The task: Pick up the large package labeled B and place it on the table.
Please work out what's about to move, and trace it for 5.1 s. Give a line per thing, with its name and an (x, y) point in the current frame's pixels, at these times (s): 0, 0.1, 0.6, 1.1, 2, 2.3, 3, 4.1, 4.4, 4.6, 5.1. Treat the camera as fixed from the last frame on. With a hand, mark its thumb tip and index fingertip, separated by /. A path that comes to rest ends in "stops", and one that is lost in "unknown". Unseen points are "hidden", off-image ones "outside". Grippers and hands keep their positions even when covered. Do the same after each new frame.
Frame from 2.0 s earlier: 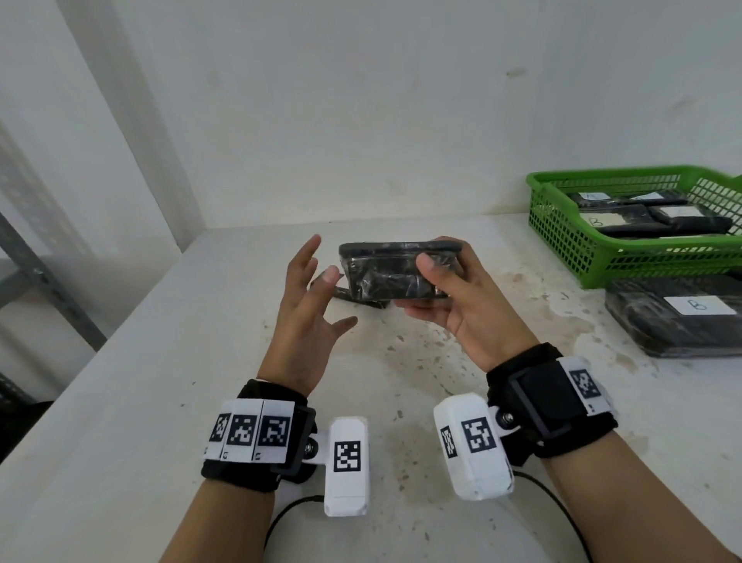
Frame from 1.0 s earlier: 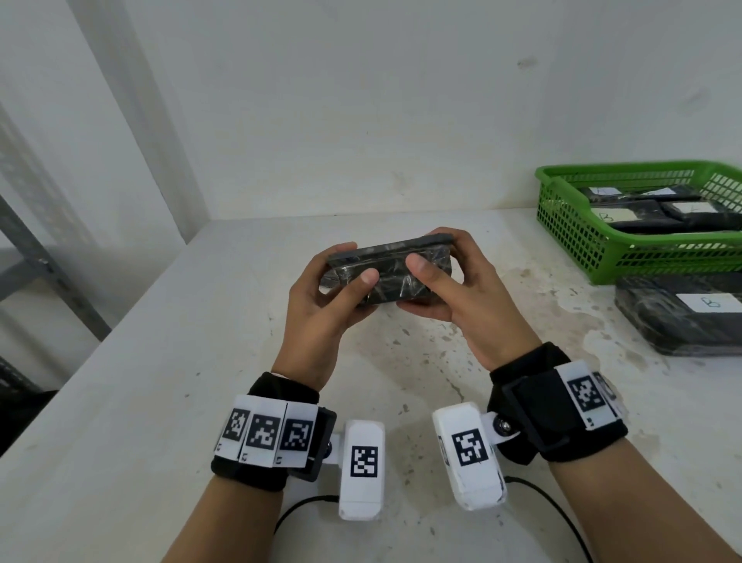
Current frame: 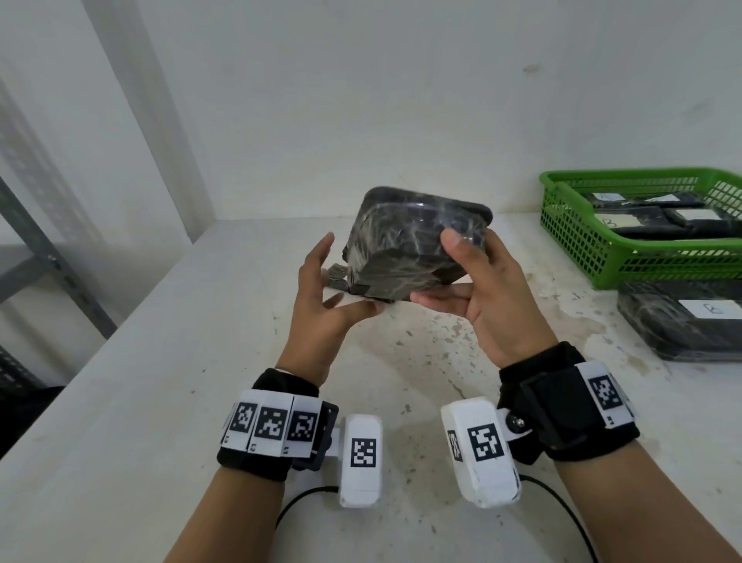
large black wrapped package labeled B: (414, 243) (413, 240) (387, 224) (406, 260) (401, 275) (400, 274) (394, 274) (404, 252) (394, 244) (414, 248) (529, 279)
left hand: (384, 300)/(336, 230) (379, 299)/(342, 233) (353, 256)/(348, 255) (395, 286)/(377, 231) (372, 267)/(373, 251) (381, 274)/(376, 250) (380, 277)/(368, 251) (398, 285)/(371, 234) (353, 233)/(354, 233) (355, 227)/(382, 247) (489, 287)/(463, 275)
right hand: (452, 235)/(439, 225) (469, 222)/(439, 222) (427, 260)/(433, 235) (455, 232)/(443, 248) (439, 243)/(424, 241) (425, 254)/(424, 243) (401, 292)/(416, 246) (464, 223)/(446, 201) (475, 241)/(481, 216) (493, 244)/(501, 227) (684, 284)/(680, 280)

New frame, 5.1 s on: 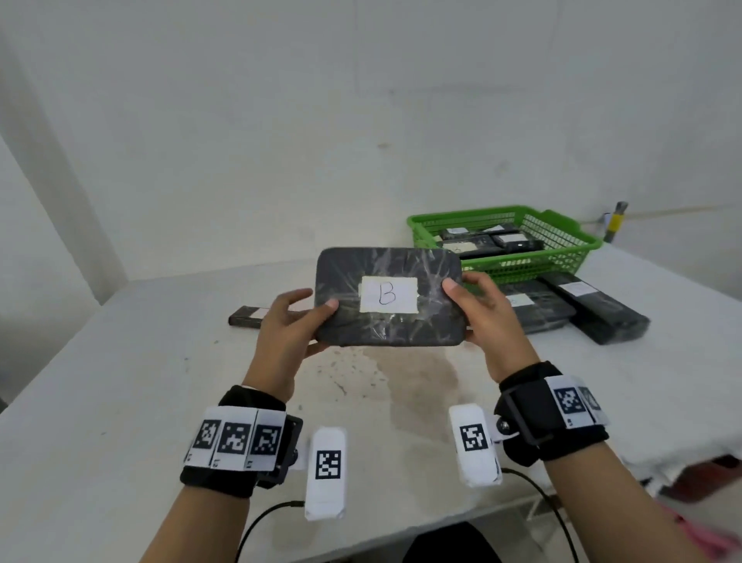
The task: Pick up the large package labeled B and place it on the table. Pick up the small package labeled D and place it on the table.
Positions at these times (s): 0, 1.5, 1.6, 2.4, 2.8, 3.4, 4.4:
large black wrapped package labeled B: (390, 296) (555, 351) (542, 357) stops
small flat black package with white label: (257, 316) (257, 316) (257, 316) (271, 318) (273, 325) (322, 310) (307, 313)
left hand: (335, 302)/(324, 297) (432, 341)/(435, 341) (387, 336)/(390, 340) (214, 336)/(217, 335) (220, 317)/(229, 333) (283, 302)/(298, 295) (272, 294)/(284, 305)
right hand: (449, 284)/(451, 282) (581, 338)/(588, 313) (533, 331)/(535, 313) (270, 324)/(294, 322) (282, 323)/(290, 321) (349, 294)/(333, 302) (341, 289)/(321, 304)

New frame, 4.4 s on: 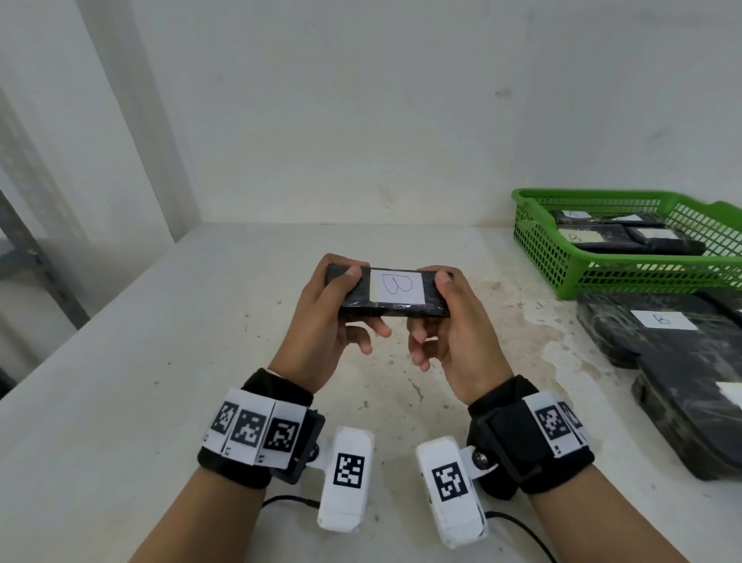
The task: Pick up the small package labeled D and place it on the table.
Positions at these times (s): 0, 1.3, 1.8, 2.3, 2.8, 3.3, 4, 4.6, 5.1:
small flat black package with white label: (388, 290) (388, 290) (401, 285) (404, 291) (396, 283) (401, 288) stops
left hand: (354, 261)/(367, 277) (369, 260)/(365, 273) (368, 261)/(381, 261) (365, 270)/(383, 274) (361, 263)/(373, 264) (356, 258)/(374, 274) (375, 275)/(371, 286) (368, 256)/(361, 256) (352, 264)/(367, 265)
right hand: (442, 268)/(410, 283) (428, 267)/(416, 279) (452, 260)/(421, 281) (435, 260)/(417, 280) (450, 250)/(416, 268) (444, 256)/(434, 282) (416, 270)/(427, 287) (418, 277)/(432, 274) (441, 269)/(420, 273)

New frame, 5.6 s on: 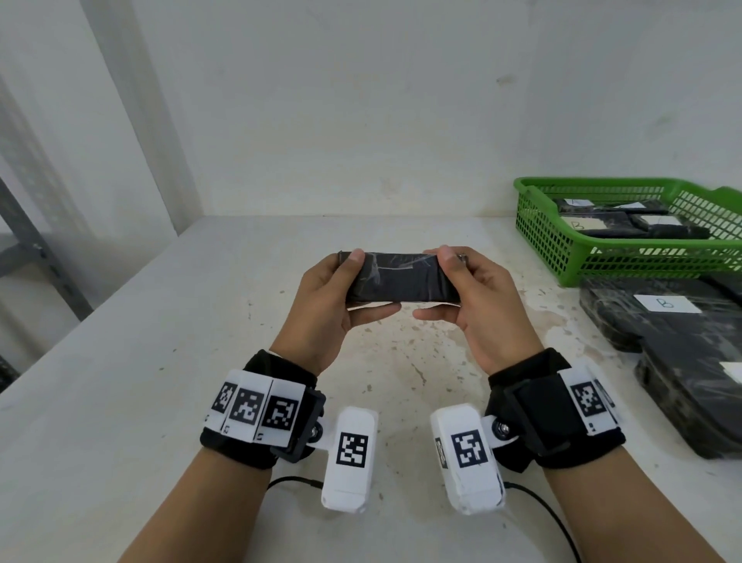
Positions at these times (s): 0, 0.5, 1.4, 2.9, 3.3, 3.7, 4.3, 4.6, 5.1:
small flat black package with white label: (398, 277) (394, 269) (409, 264) (393, 272) (396, 277) (408, 279) (399, 265) (395, 269) (402, 275)
left hand: (357, 250)/(380, 262) (360, 262)/(370, 254) (377, 269)/(380, 248) (371, 264)/(365, 267) (376, 267)/(367, 273) (367, 256)/(371, 262) (358, 263)/(368, 245) (347, 253)/(369, 249) (362, 259)/(377, 254)
right hand: (443, 248)/(423, 260) (418, 268)/(419, 246) (431, 250)/(438, 239) (424, 249)/(423, 267) (413, 260)/(423, 271) (410, 271)/(430, 270) (453, 248)/(436, 237) (450, 246)/(429, 248) (433, 246)/(412, 263)

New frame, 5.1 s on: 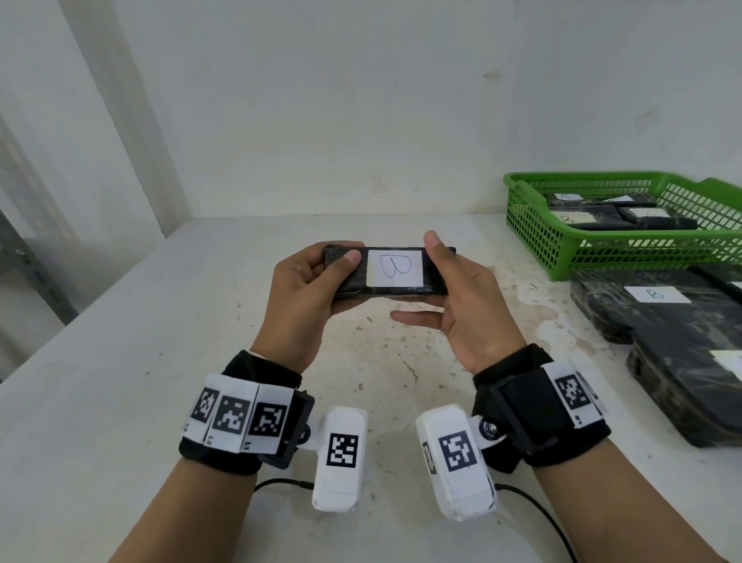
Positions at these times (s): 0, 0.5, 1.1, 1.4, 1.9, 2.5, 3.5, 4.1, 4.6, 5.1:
small flat black package with white label: (391, 270) (371, 275) (381, 258) (389, 264) (396, 269) (387, 250) (395, 278) (393, 271) (384, 272) (381, 274)
left hand: (351, 255)/(365, 250) (348, 255)/(352, 254) (351, 260)/(350, 230) (363, 270)/(360, 236) (370, 288)/(373, 247) (350, 255)/(364, 244) (381, 276)/(395, 262) (373, 259)/(352, 227) (369, 298)/(376, 260) (369, 258)/(382, 252)
right hand: (421, 240)/(401, 259) (395, 264)/(385, 262) (408, 262)/(399, 245) (397, 266)/(404, 249) (413, 248)/(420, 258) (439, 229)/(414, 209) (405, 261)/(403, 268) (405, 259)/(408, 246) (399, 263)/(397, 238) (400, 250)/(384, 265)

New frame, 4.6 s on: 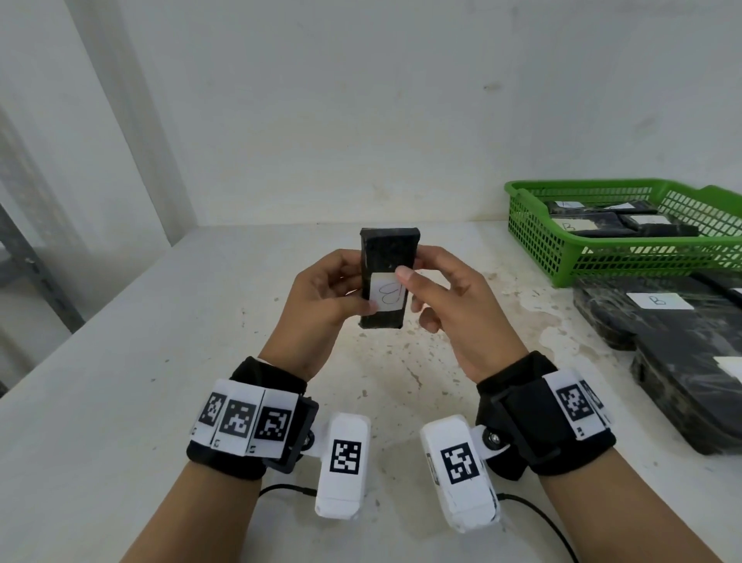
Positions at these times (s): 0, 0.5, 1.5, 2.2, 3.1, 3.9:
small flat black package with white label: (387, 279) (384, 281) (398, 290) (390, 270) outside outside
left hand: (372, 305)/(379, 267) (372, 265)/(385, 259) (399, 302)/(406, 279) (337, 260)/(346, 258) outside/(721, 456) outside/(715, 466)
right hand: (401, 270)/(399, 245) (402, 257)/(387, 272) (402, 267)/(401, 286) (434, 260)/(457, 263) outside outside

